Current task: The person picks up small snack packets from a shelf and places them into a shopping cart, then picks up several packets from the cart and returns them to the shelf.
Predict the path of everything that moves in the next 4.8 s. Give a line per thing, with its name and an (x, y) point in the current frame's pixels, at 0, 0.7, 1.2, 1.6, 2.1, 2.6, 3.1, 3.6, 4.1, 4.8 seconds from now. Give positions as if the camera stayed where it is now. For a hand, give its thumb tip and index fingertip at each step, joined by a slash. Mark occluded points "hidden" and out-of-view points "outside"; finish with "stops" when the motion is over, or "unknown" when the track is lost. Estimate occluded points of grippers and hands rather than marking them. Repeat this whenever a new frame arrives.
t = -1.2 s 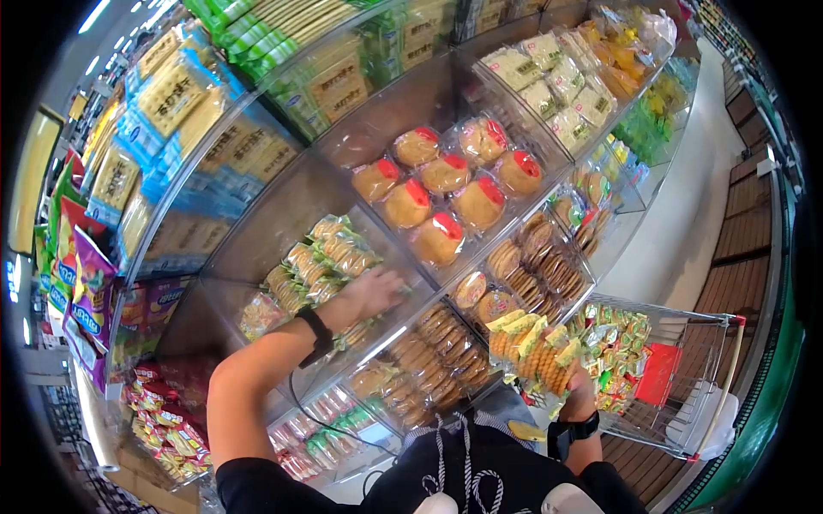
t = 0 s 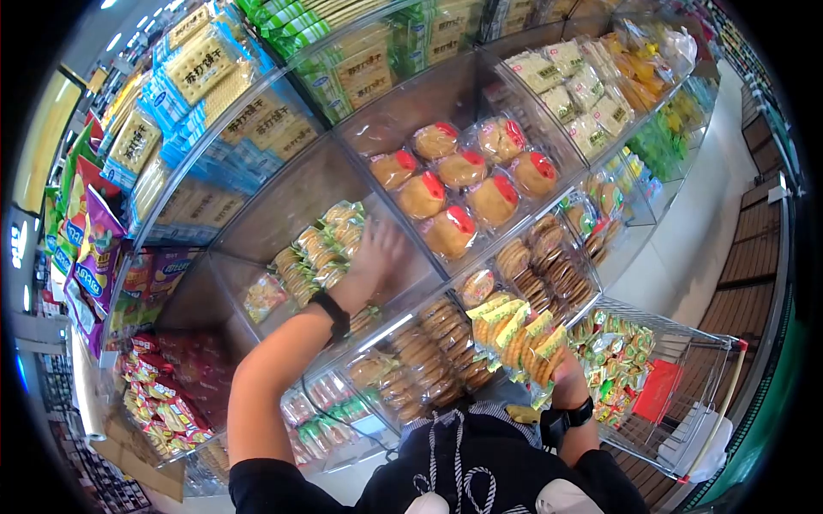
bunch of yellow-green cookie packets: (518, 342) (503, 353) (528, 367) (538, 375) (524, 369) (463, 353) (353, 283) (350, 250) (356, 227) (356, 225)
left hand: (385, 268)/(402, 238) (382, 272)/(380, 233) (378, 286)/(374, 228) (395, 291)/(400, 240) (268, 288)/(347, 250) (255, 362)/(287, 343) (269, 339)/(286, 331) (291, 359)/(289, 353) (288, 362)/(281, 355) (287, 361)/(281, 356)
right hand: (556, 377)/(524, 315) (537, 390)/(503, 325) (554, 406)/(526, 344) (559, 415)/(539, 348) (558, 402)/(528, 344) (506, 381)/(465, 309) (340, 299)/(345, 279) (375, 255)/(322, 228) (377, 224)/(333, 208) (370, 221)/(348, 200)

